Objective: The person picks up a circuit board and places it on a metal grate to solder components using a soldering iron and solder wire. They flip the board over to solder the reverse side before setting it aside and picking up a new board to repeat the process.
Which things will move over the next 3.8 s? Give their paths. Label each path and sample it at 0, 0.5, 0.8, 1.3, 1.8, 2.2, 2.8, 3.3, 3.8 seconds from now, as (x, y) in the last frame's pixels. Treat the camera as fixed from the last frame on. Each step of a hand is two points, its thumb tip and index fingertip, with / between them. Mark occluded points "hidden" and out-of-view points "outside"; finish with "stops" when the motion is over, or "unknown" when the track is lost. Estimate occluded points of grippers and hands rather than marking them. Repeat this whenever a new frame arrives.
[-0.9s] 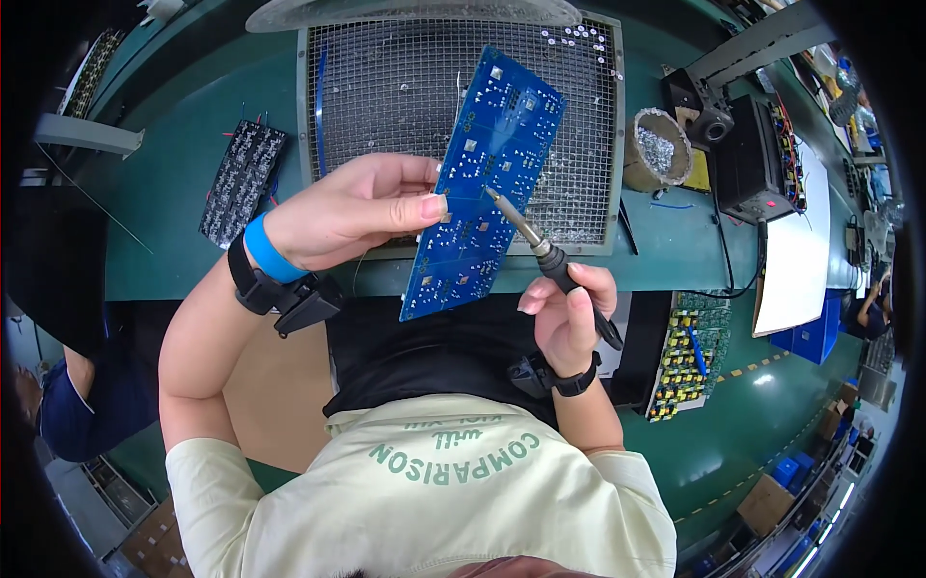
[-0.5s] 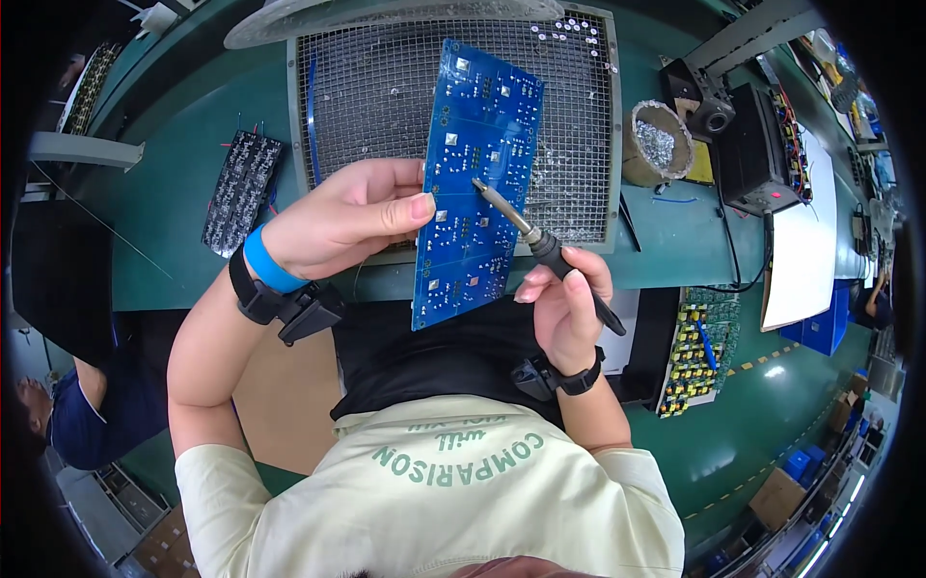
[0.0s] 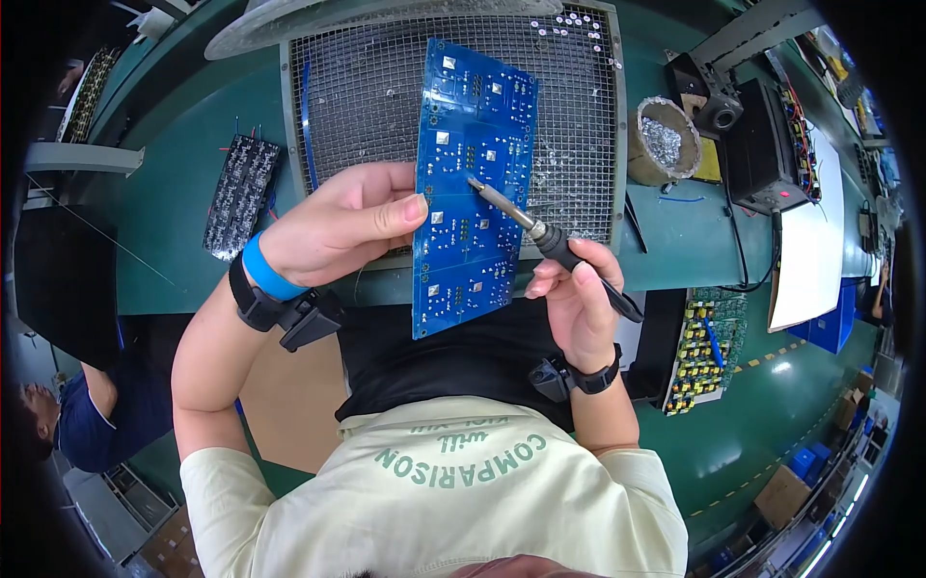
blue circuit board: (475, 185) (479, 185) (474, 181) (464, 175) (470, 147) stops
black-handled soldering iron: (551, 243) (553, 243) (574, 256) (603, 256) (649, 135) (665, 194) (687, 228) (690, 238) (695, 239)
thin silver solder wire: (357, 283) (357, 283) (357, 283) (368, 278) (379, 273) (387, 269) (425, 203) (448, 254) (440, 261)
right hand: (583, 270)/(571, 233) (583, 271)/(570, 234) (607, 283)/(595, 247) (545, 293)/(603, 250) (604, 134)/(644, 91) (674, 239)/(687, 192) (682, 247)/(696, 225) (685, 258)/(700, 235) (681, 258)/(700, 234)

